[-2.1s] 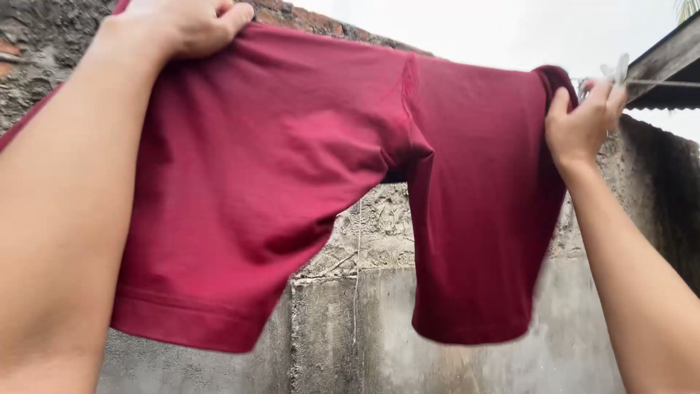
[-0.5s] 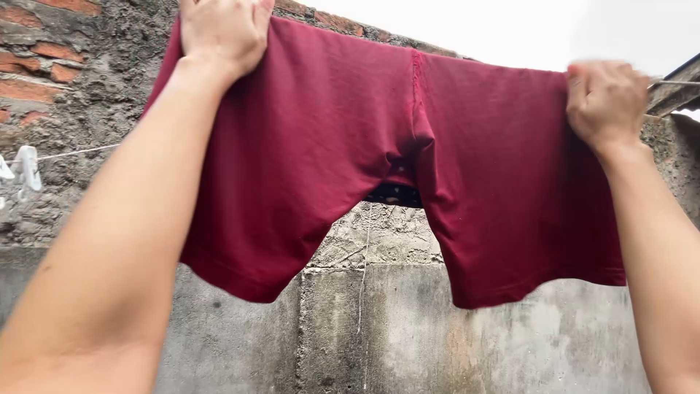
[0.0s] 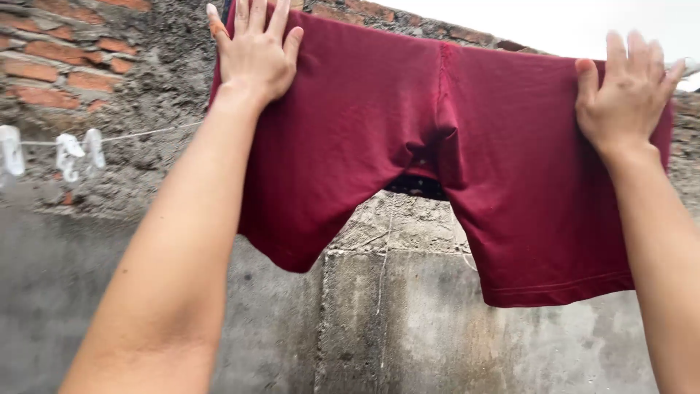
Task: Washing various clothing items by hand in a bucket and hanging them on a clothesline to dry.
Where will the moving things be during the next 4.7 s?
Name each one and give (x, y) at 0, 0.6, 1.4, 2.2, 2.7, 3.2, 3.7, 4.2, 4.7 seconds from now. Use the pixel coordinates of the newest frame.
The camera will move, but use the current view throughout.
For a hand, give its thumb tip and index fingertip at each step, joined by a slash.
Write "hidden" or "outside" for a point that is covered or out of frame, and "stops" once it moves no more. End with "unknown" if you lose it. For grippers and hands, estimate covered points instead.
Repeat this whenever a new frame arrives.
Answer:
maroon shorts: (427, 137) (424, 136) (272, 207) hidden hidden hidden hidden hidden hidden
left hand: (299, 28)/outside (254, 141)/(240, 100) outside outside outside outside outside outside outside
right hand: (585, 67)/(613, 43) (389, 129)/(417, 92) outside/(17, 382) outside outside outside outside outside outside

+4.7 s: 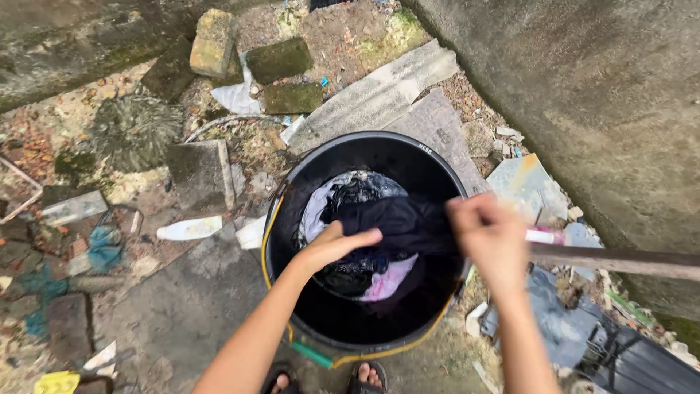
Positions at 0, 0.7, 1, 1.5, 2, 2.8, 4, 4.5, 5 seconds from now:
navy T-shirt: (399, 224) (363, 207) (380, 198) (439, 230) (421, 252) (553, 273) (565, 389) outside (655, 268)
left hand: (372, 235)/(371, 220) (345, 229)/(339, 221) (364, 210)/(355, 204) (498, 269)/(490, 276) (374, 194)/(409, 217) (596, 341)/(580, 304) outside/(547, 325) (603, 279)/(606, 229) outside
right hand: (457, 201)/(460, 207) (354, 210)/(364, 195) (372, 223)/(374, 217) (459, 245)/(446, 212) (447, 278)/(448, 219) (571, 212)/(524, 214) outside/(516, 352) unknown

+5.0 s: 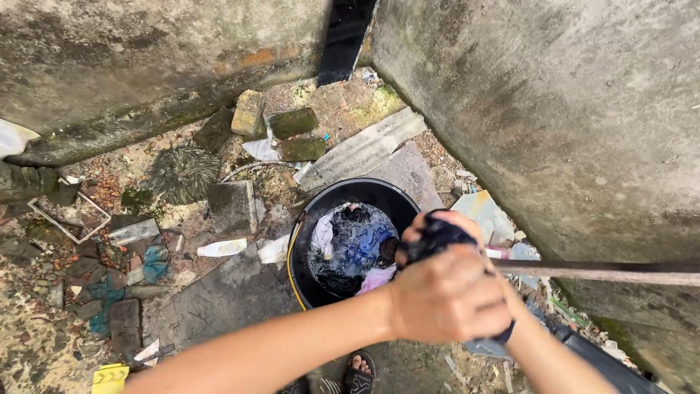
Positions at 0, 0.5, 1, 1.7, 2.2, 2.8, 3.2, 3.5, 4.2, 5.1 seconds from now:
navy T-shirt: (443, 243) (410, 285) (424, 241) (528, 189) outside (425, 162) hidden hidden hidden outside
left hand: (486, 316)/(485, 303) (441, 345)/(437, 338) (387, 218)/(385, 206) (389, 148)/(359, 83) unknown
right hand: (440, 209)/(425, 224) (385, 271)/(394, 269) (458, 201)/(435, 207) (681, 161)/(661, 90) unknown

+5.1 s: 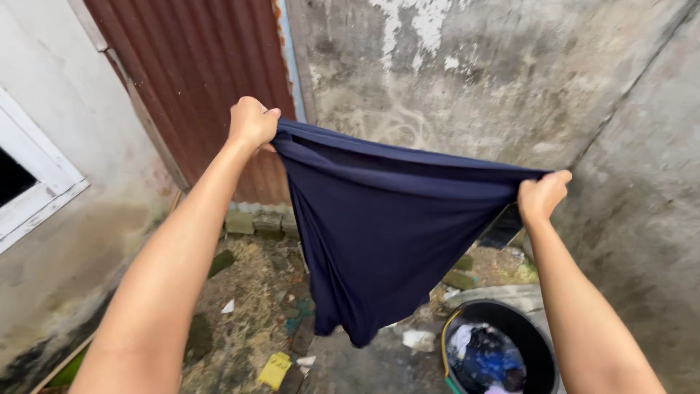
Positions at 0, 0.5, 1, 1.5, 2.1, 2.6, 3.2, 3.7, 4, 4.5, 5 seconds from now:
navy T-shirt: (377, 219) (347, 227) (353, 217) (336, 167) (324, 71) outside outside outside outside outside outside
left hand: (277, 110)/(270, 127) (212, 147)/(213, 148) (215, 138)/(214, 136) (262, 117)/(240, 88) (233, 40)/outside outside outside outside outside outside outside
right hand: (536, 181)/(551, 177) (480, 161)/(477, 160) (481, 134)/(470, 132) (424, 122)/(436, 95) (398, 10)/outside outside outside outside outside outside outside

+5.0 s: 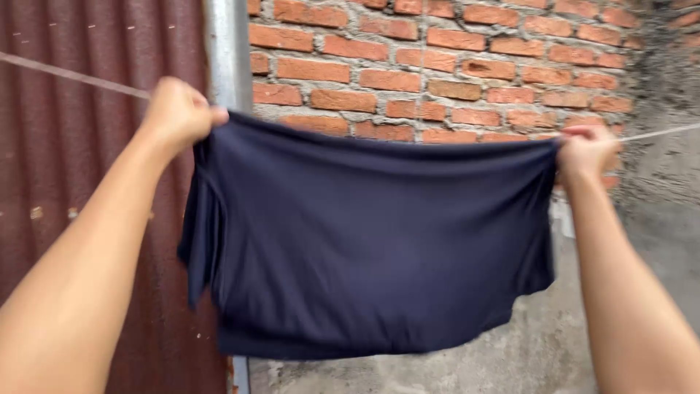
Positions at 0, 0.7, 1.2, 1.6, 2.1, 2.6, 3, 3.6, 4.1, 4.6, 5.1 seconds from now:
navy T-shirt: (377, 241) (275, 214) (140, 216) (60, 189) (8, 186) (53, 204) (88, 218) hidden hidden hidden hidden
left hand: (226, 119)/(208, 123) (17, 74)/outside outside outside outside unknown
right hand: (564, 141)/(564, 134) (416, 121)/(427, 109) (315, 116)/(317, 112) (233, 100)/(241, 89) (207, 115)/(215, 106) (234, 111)/(244, 95) (343, 167)/(351, 131) outside outside outside outside

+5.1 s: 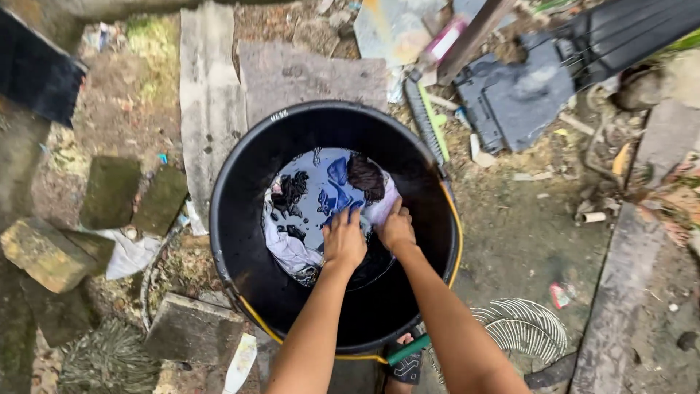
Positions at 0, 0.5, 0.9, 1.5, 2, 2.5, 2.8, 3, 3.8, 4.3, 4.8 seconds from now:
pink garment: (383, 205) (392, 215) (404, 250) (385, 248) (366, 204) (377, 208) (385, 215) (377, 195) (415, 227) (378, 268) (465, 212)
left hand: (360, 233)/(355, 207) (375, 251)/(352, 211) (375, 249)/(385, 223) (322, 245)/(301, 242) (330, 189)/(323, 184) (346, 198)/(337, 198) (358, 207)/(352, 199) (352, 195)/(349, 191) (352, 227)/(365, 238) (321, 297)/(289, 207) (363, 225)/(350, 193)
right hand: (379, 223)/(399, 201) (404, 208)/(398, 208) (433, 245)/(416, 242) (452, 195)/(464, 198) (387, 176)/(399, 169) (356, 214)/(360, 189) (369, 221)/(374, 214) (364, 217)/(371, 196) (409, 212)/(402, 202) (413, 305)/(364, 221) outside

